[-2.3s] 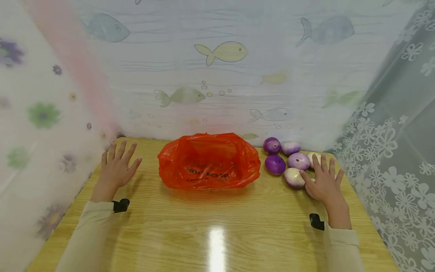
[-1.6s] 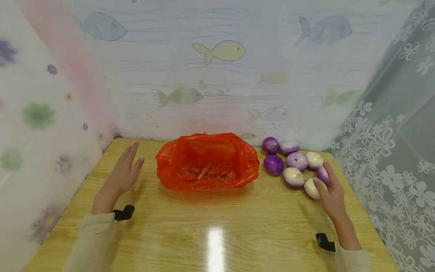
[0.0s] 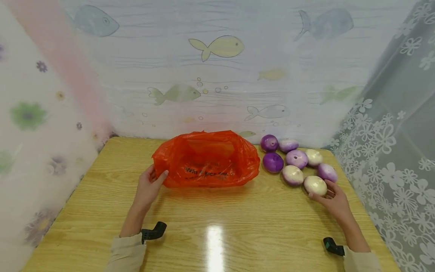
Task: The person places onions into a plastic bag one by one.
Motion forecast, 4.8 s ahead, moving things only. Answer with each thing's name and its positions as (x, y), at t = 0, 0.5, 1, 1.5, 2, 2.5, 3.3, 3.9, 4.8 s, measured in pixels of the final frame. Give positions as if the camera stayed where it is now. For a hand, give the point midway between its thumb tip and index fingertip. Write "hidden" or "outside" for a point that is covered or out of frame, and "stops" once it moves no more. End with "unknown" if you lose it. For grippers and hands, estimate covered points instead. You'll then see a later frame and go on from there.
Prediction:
white and purple onion: (315, 186) (315, 186) (317, 188) (315, 186) (299, 184) (275, 181) (239, 163) (227, 157) (209, 155)
right hand: (316, 186) (314, 185) (315, 187) (313, 186) (298, 185) (275, 183) (240, 164) (226, 158) (208, 155)

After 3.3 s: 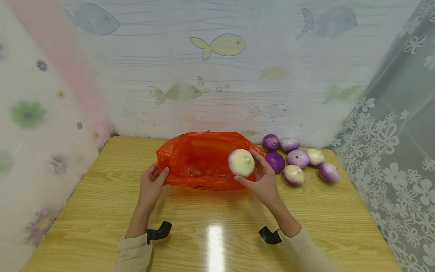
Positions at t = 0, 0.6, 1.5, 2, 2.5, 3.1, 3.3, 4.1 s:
white and purple onion: (241, 163) (228, 157) (210, 155) (206, 153) (204, 146) (203, 148) (199, 149) (212, 169)
right hand: (241, 164) (227, 158) (209, 154) (205, 152) (204, 146) stops

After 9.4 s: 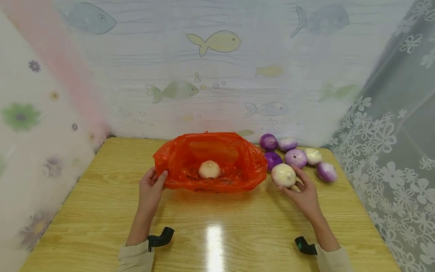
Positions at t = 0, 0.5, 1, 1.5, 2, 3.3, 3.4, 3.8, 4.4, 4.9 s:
red plastic bag: (211, 162) (208, 158) (207, 154) (205, 148) (205, 149) (212, 162) stops
white and purple onion: (283, 176) (271, 171) (266, 165) (248, 152) (227, 146) (206, 156) (204, 156) (200, 156) (193, 154) (191, 169)
left hand: (164, 167) (164, 162) (163, 157) (163, 150) (163, 150) (166, 165) stops
right hand: (283, 176) (274, 174) (270, 168) (252, 156) (231, 150) (205, 155) (204, 156) (200, 156) (191, 153) (193, 153)

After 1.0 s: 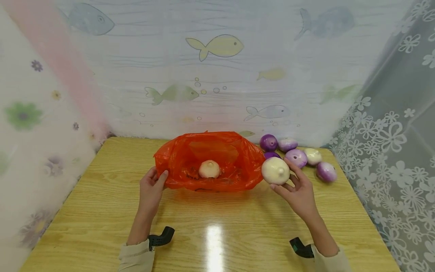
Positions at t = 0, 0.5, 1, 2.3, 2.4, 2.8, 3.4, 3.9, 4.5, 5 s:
red plastic bag: (210, 161) (207, 155) (208, 155) (217, 169) stops
white and purple onion: (275, 172) (257, 160) (235, 154) (210, 164) (209, 164) (204, 164) (196, 162) (195, 177) stops
left hand: (165, 167) (164, 159) (164, 159) (169, 175) stops
right hand: (276, 173) (258, 162) (236, 156) (209, 163) (208, 163) (203, 163) (193, 161) (196, 161) (197, 161) (200, 163)

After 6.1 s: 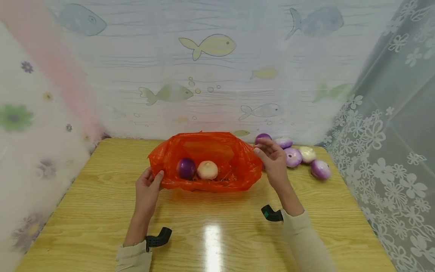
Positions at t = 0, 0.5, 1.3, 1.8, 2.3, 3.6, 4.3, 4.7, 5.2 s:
dark purple onion: (268, 160) (268, 160) (268, 160) (268, 160) (268, 160) (270, 157) (269, 148) (252, 150) (239, 153)
right hand: (254, 145) (270, 154) (267, 158) (266, 159) (266, 159) (270, 156) (268, 148) (252, 151) (239, 153)

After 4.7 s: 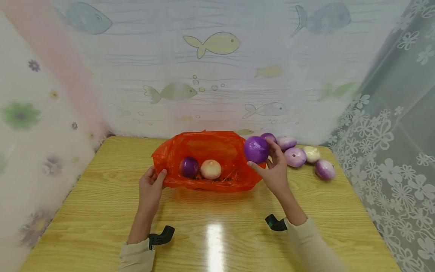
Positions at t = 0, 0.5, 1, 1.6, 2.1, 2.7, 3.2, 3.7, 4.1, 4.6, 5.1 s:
dark purple onion: (256, 150) (243, 152) (233, 155) (216, 159) (210, 157) (205, 156) (203, 153) stops
right hand: (256, 150) (243, 153) (232, 155) (215, 159) (208, 157) (204, 154) (202, 152) (205, 154) (206, 155) (211, 156) (242, 150)

